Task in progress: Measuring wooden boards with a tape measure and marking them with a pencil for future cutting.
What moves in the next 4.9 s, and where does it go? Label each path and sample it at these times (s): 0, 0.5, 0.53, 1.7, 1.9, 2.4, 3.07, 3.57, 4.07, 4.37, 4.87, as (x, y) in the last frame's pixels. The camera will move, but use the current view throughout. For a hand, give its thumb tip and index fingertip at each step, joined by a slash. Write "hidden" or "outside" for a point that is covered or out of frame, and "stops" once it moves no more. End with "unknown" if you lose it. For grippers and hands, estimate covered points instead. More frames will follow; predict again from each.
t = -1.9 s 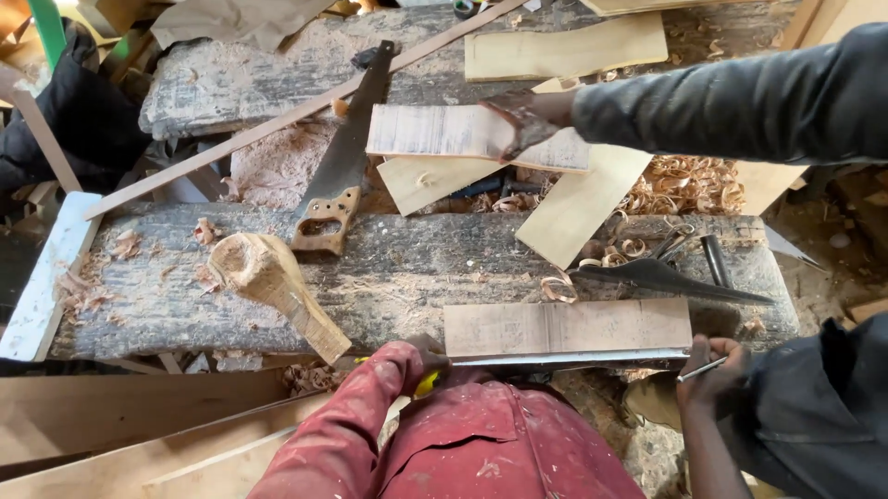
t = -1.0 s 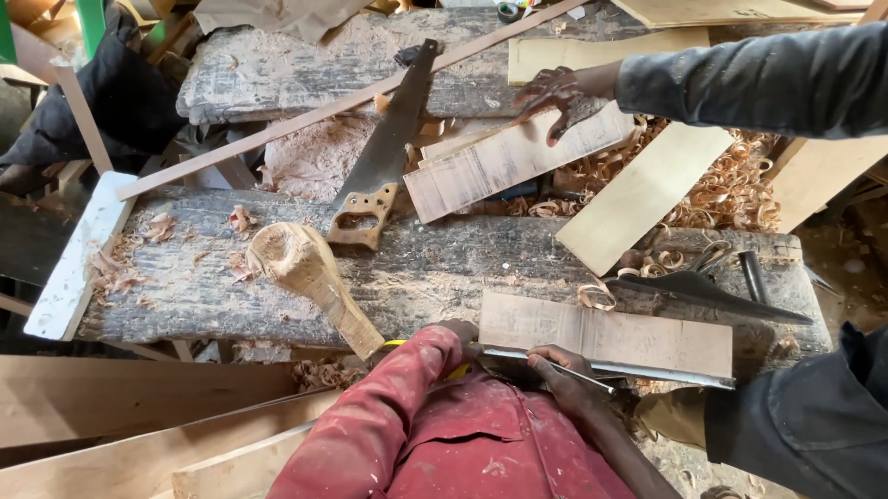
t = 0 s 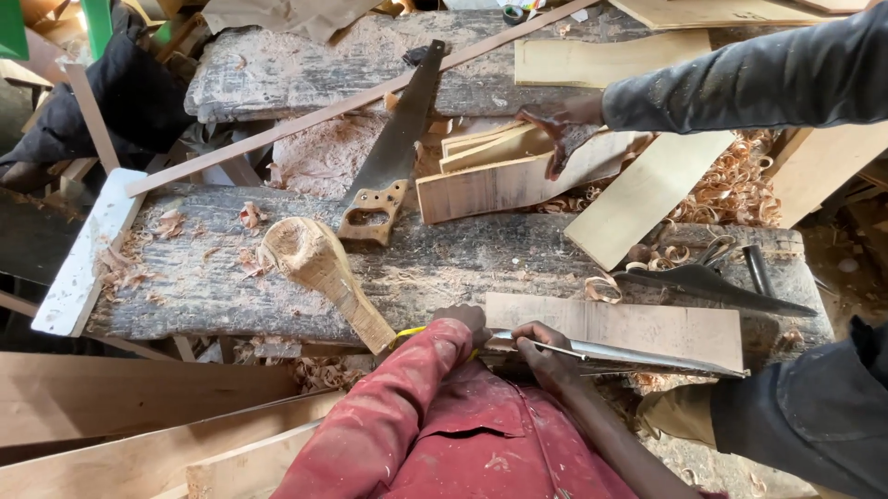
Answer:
yellow tape measure: (475, 349) (477, 352) (477, 352) (474, 351) (469, 355) (456, 303) (503, 284) (466, 249) (515, 239) (487, 292) (490, 331)
pencil: (555, 348) (541, 352) (541, 352) (668, 348) (689, 347) (718, 245) (760, 96) (750, 70) (729, 133) (713, 181) (679, 282)
pinkish wooden board: (613, 333) (613, 333) (613, 333) (613, 333) (613, 333) (609, 253) (545, 187) stops
pinkish wooden board: hidden hidden hidden (613, 84) (613, 84) (613, 84) (613, 84) (613, 78) (569, 188) (520, 224) (584, 273)
left hand: (487, 331)/(477, 335) (489, 335)/(476, 335) (488, 334)/(476, 334) (489, 331)/(473, 336) (491, 332)/(477, 343) (475, 264)/(454, 282) (522, 253)/(518, 271) (478, 213)/(480, 231) (520, 182)/(534, 211) (514, 251)/(518, 262) (543, 303)/(511, 303)
right hand: (517, 341)/(511, 335) (508, 346)/(504, 338) (508, 346)/(504, 339) (668, 371)/(641, 375) (670, 339)/(652, 360) (675, 257)/(659, 288) (716, 104)/(724, 118) (727, 89)/(734, 101) (668, 258)/(626, 265) (562, 293)/(556, 285) (619, 288)/(610, 273)

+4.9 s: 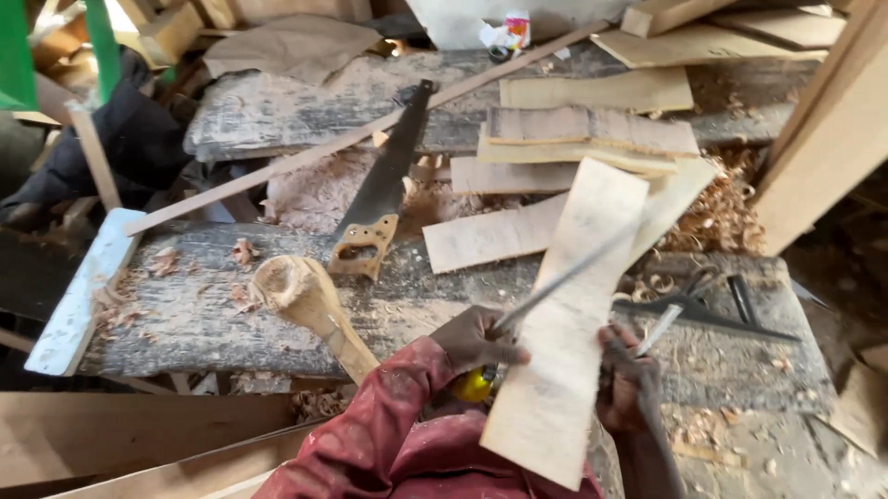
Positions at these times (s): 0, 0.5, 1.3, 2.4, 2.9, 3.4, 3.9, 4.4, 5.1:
yellow tape measure: (473, 384) (411, 436) (440, 456) (435, 407) (441, 403) (442, 403) (446, 398) stops
pencil: (656, 331) (650, 433) (601, 376) (694, 394) (626, 403) (545, 403) (541, 402) (526, 395) (525, 393)
pinkish wooden board: (566, 322) (638, 408) (595, 377) stops
left hand: (523, 357)/(493, 355) (430, 369)/(434, 406) (485, 402)/(469, 434) (472, 380)/(461, 392) (470, 377)/(465, 386) (467, 373)/(467, 378) (468, 368)/(466, 369) stops
right hand: (599, 337)/(591, 320) (605, 425)/(606, 430) (574, 382)/(560, 372) (676, 395)/(659, 403) (661, 389)/(627, 396) (509, 390)/(505, 382) (506, 391)/(500, 379) (494, 389)/(491, 379) (495, 401)/(493, 403)

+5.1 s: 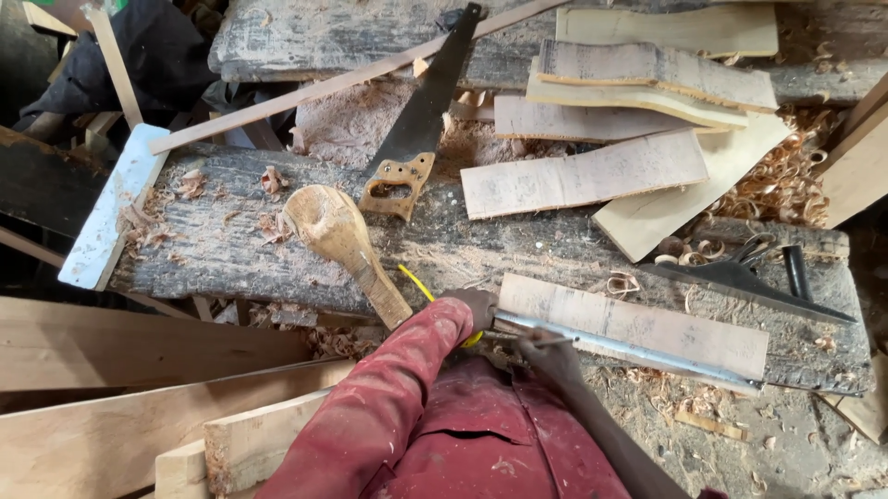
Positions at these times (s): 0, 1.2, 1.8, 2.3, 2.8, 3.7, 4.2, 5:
yellow tape measure: (473, 337) (463, 320) (511, 201) (609, 57) (578, 92) (495, 290) (374, 365) (458, 318)
pencil: (552, 341) hidden (668, 202) hidden hidden hidden hidden (615, 332)
pinkish wooden board: (631, 331) (620, 244) (576, 178) stops
pinkish wooden board: (656, 75) (656, 75) (656, 75) (665, 63) (660, 82) (741, 284) (517, 315) (597, 317)
left hand: (495, 311)/(494, 315) (484, 280)/(469, 293) (542, 164)/(533, 183) (645, 50)/(647, 14) (620, 92)/(607, 54) (498, 218)/(532, 235) (384, 297)/(400, 305) (465, 260)/(460, 274)
right hand: (520, 347)/(518, 349) (684, 263)/(668, 270) (639, 200)/(625, 208) unknown

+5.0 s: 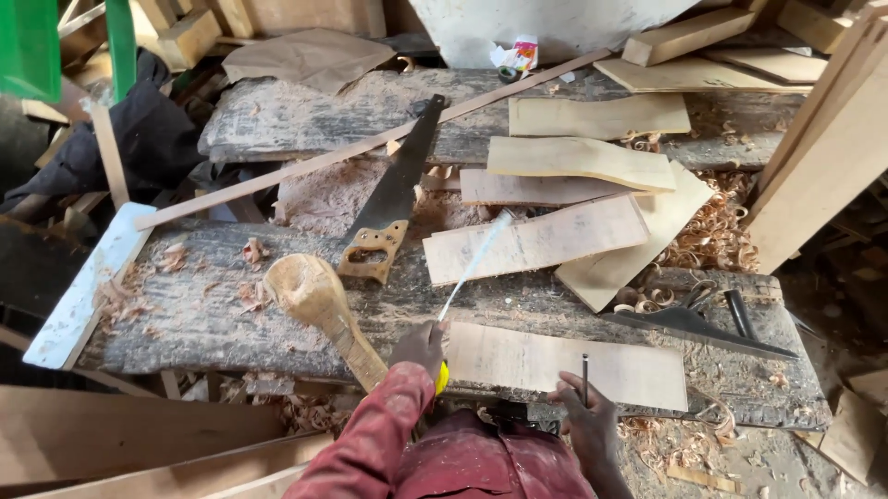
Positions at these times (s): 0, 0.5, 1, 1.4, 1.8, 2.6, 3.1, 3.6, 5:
yellow tape measure: (438, 377) (443, 421) (412, 389) (423, 397) (426, 410) (426, 420) (427, 419) (426, 417) (427, 406)
pencil: (584, 380) (567, 362) (657, 402) (656, 387) (653, 379) (648, 373) (554, 398) (506, 394) (501, 389)
left hand: (442, 320)/(438, 333) (487, 388)/(480, 401) (445, 366)/(435, 376) (454, 372)/(435, 378) (451, 379)/(434, 394) (448, 389)/(439, 402) (449, 389)/(442, 400) (449, 383)/(440, 390) (451, 373)/(437, 386)
right hand: (561, 384)/(560, 377) (532, 370)/(527, 381) (621, 387)/(614, 403) (635, 387)/(613, 402) (633, 383)/(621, 399) (631, 378)/(620, 397) (519, 382)/(504, 395) (474, 395)/(469, 395) (470, 391)/(466, 391)

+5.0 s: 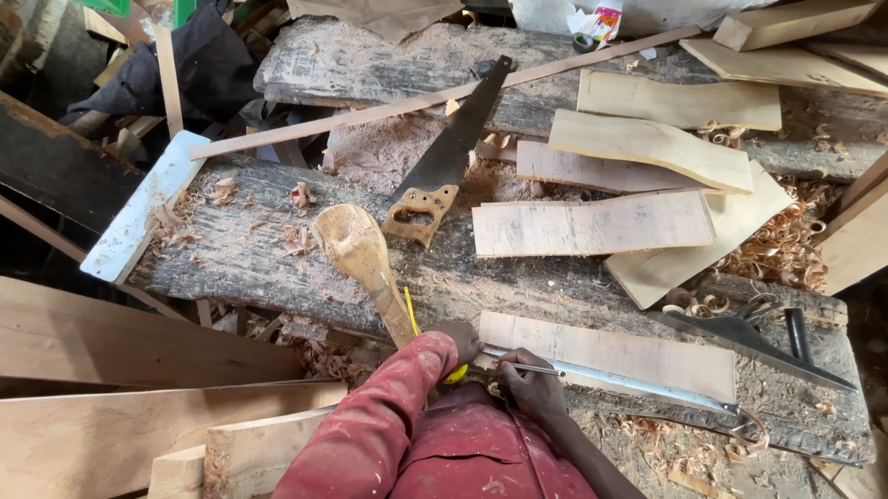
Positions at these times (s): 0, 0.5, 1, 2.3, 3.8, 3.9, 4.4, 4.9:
yellow tape measure: (455, 371) (455, 372) (456, 376) (478, 219) (468, 228) (464, 240) (473, 254) (472, 252)
pencil: (534, 367) hidden hidden (676, 222) (846, 193) (876, 215) (657, 238) (622, 253)
pinkish wooden board: (606, 360) (606, 360) (608, 355) (596, 190) (579, 180) stops
wide pale yellow board: (708, 245) (708, 245) (708, 245) (708, 245) (756, 271) (767, 278) (617, 271) (585, 281)
left hand: (485, 343)/(467, 354) (486, 344)/(467, 353) (486, 346)/(468, 358) (488, 178)/(478, 201) (471, 193)/(468, 211) (476, 198)/(459, 212) (465, 216)/(457, 212) (465, 215)/(461, 207)
right hand: (502, 364)/(498, 364) (566, 383)/(552, 393) (667, 382)/(650, 394) (673, 195)/(668, 231) (767, 204)/(789, 218) (801, 216)/(807, 233) (612, 232)/(625, 252) (581, 248)/(602, 271)

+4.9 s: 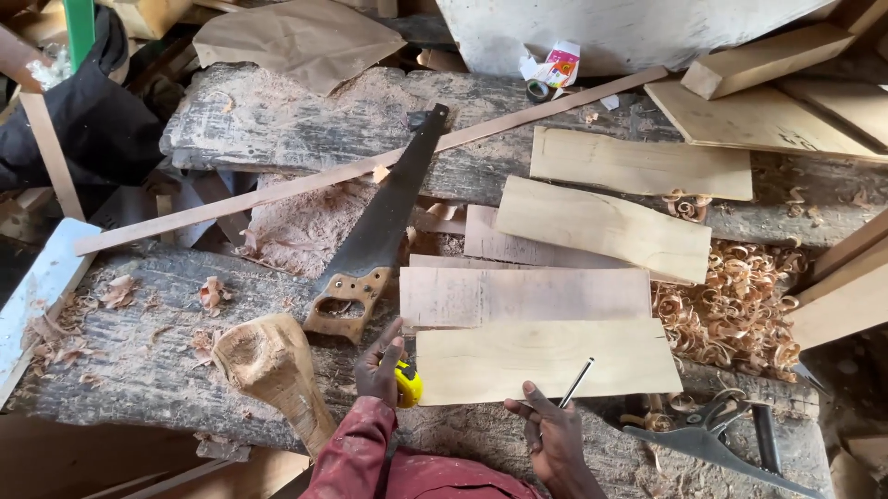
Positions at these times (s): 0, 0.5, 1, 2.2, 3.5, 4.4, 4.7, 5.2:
yellow tape measure: (407, 384) (398, 383) (399, 384) (398, 384) (399, 383) (445, 382) (501, 410) (540, 422)
pencil: (576, 383) (574, 385) (571, 386) (569, 386) (575, 383) (569, 350) (517, 364) hidden
wide pale yellow board: (548, 360) (545, 360) (542, 361) (540, 362) (548, 354) (560, 322) stops
left hand: (397, 340)/(396, 322) (394, 340)/(404, 338) (395, 341)/(396, 357) (395, 340)/(397, 358) (393, 338)/(395, 358) (467, 340)/(461, 343) (536, 363)/(535, 383) (581, 405)/(570, 409)
right hand: (527, 385)/(556, 393) (525, 386)/(567, 400) (522, 388)/(541, 389) (521, 389)/(525, 391) (527, 389)/(539, 393) (571, 358)/(537, 375) (529, 391)/(512, 392) (569, 463)/(559, 469)

